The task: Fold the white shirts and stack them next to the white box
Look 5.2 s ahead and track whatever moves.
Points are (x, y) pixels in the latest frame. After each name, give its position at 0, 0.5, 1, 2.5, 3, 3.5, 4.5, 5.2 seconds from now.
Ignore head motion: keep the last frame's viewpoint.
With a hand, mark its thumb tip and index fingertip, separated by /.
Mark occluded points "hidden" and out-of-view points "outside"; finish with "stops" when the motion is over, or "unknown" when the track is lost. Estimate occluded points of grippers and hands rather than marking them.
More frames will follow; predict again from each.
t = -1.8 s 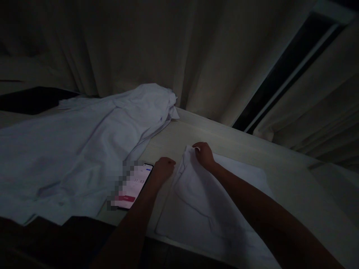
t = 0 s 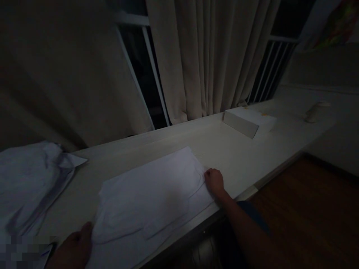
white shirt: (153, 205) (153, 204) (153, 205) (157, 212) (156, 220) (155, 220) (154, 221) (156, 223)
right hand: (206, 172)/(207, 173) (206, 171)/(206, 175) (198, 178)/(199, 166) (223, 211)/(206, 196) (225, 212)/(207, 197) (229, 216)/(209, 198) (220, 201)/(214, 189) (216, 200)/(209, 195)

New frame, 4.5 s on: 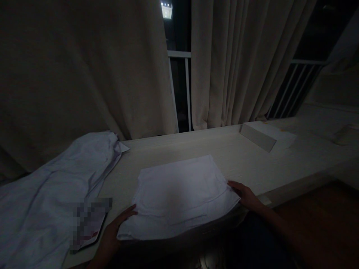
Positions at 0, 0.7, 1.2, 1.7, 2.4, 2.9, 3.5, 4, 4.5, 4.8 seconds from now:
white shirt: (179, 198) (180, 200) (179, 206) (176, 173) (179, 181) stops
left hand: (135, 227)/(137, 213) (134, 220)/(139, 210) (135, 219)/(136, 219) (144, 175)/(144, 179) (140, 184)/(140, 190) (139, 183)/(139, 189) (140, 187)/(136, 191) (180, 192)/(178, 180) stops
right hand: (233, 195)/(228, 185) (229, 195)/(223, 189) (229, 196)/(226, 193) (212, 163)/(210, 164) (214, 165)/(215, 169) (214, 163)/(216, 168) (213, 164)/(215, 164) (182, 189)/(183, 177) (177, 184)/(176, 176) (187, 176)/(187, 168)

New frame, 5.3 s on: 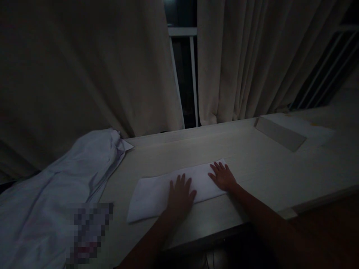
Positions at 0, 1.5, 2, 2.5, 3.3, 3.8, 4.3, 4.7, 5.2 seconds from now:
left hand: (195, 192)/(191, 180) (153, 188)/(149, 180) (175, 200)/(171, 185) (162, 202)/(153, 188) (162, 202)/(154, 188) (162, 202)/(154, 188) (162, 203)/(153, 189) (152, 226)/(137, 212) (146, 232)/(142, 211)
right hand: (210, 175)/(211, 165) (210, 175)/(211, 165) (210, 175)/(211, 165) (208, 174)/(210, 165) (184, 194)/(187, 179) (219, 182)/(226, 170) (219, 184)/(227, 172) (209, 188)/(214, 175) (118, 233)/(124, 217)

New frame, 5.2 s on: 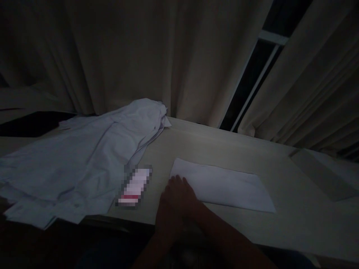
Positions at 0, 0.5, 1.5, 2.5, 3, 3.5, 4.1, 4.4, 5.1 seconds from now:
left hand: (184, 206)/(185, 186) (187, 206)/(177, 185) (185, 207)/(180, 187) unknown

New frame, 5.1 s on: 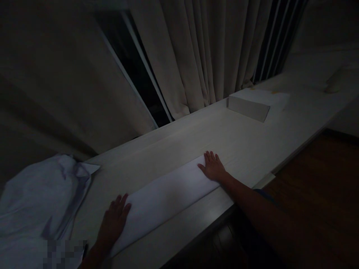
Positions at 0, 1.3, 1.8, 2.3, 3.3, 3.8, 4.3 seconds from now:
white shirt: (167, 198) (178, 238) (165, 209) (171, 208) (169, 210) stops
right hand: (199, 165)/(205, 154) (248, 204)/(238, 198) (213, 159)/(215, 161) (216, 166)/(217, 164) (146, 219)/(150, 199) (192, 180)/(195, 166) (200, 175)/(203, 161)

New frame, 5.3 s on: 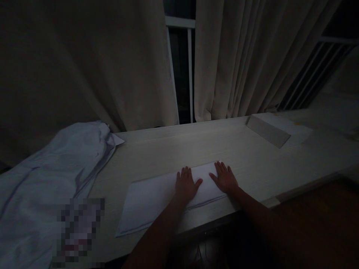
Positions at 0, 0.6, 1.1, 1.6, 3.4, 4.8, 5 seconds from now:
left hand: (200, 179)/(189, 169) (153, 194)/(134, 188) (151, 195)/(134, 189) (142, 202)/(139, 190) unknown

